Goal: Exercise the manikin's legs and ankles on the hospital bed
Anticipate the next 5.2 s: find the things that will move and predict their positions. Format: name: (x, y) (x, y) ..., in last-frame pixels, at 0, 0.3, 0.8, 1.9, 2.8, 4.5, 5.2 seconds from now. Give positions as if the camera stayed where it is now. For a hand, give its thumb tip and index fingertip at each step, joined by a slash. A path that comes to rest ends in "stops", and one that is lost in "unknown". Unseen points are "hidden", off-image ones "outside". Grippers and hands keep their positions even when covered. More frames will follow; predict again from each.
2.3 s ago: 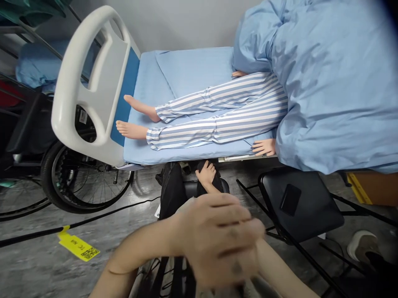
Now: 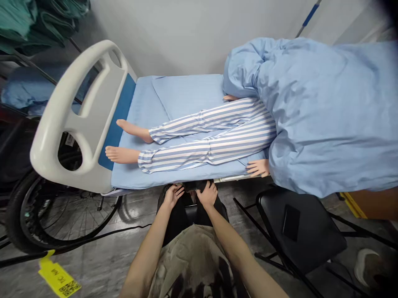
manikin's right leg in striped pajamas: (199, 121) (199, 121) (199, 121) (199, 121) (199, 121) (200, 116) (210, 102)
left hand: (178, 188)/(177, 186) (182, 187)/(179, 182) (180, 187)/(177, 183) (167, 159)/(171, 157) (170, 147)/(171, 147) (160, 128)/(156, 120) (167, 136)/(162, 128)
right hand: (201, 190)/(209, 182) (202, 190)/(209, 182) (202, 189)/(210, 182) (202, 188)/(210, 182) (202, 188)/(205, 183) (183, 129)/(183, 127) (231, 112)/(223, 108)

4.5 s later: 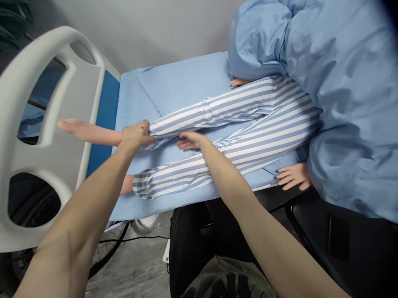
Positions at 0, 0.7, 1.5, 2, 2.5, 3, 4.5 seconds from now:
manikin's right leg in striped pajamas: (204, 113) (216, 92) (218, 86) (207, 119) (212, 99) (222, 78) (211, 111)
left hand: (154, 139)/(148, 129) (166, 147)/(158, 136) (168, 150)/(160, 139) (158, 155)/(152, 141) (164, 153)/(154, 141) (176, 149)/(167, 138) (160, 156)/(153, 144)
right hand: (184, 134)/(185, 132) (247, 101)/(235, 98) (247, 99)/(235, 97) (227, 111)/(226, 113) (241, 107)/(230, 103) (248, 102)/(237, 101) (233, 103)/(220, 103)

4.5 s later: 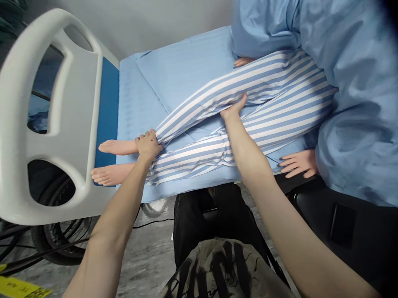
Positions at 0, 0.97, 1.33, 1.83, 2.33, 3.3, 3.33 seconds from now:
manikin's right leg in striped pajamas: (211, 97) (224, 59) (212, 88) (207, 109) stops
left hand: (161, 145)/(154, 133) (177, 137)/(169, 129) (166, 142)/(158, 134) (163, 146)/(157, 135) (168, 154)/(170, 157) unknown
right hand: (236, 87)/(222, 87) (256, 80)/(232, 79) (246, 81)/(225, 82) unknown

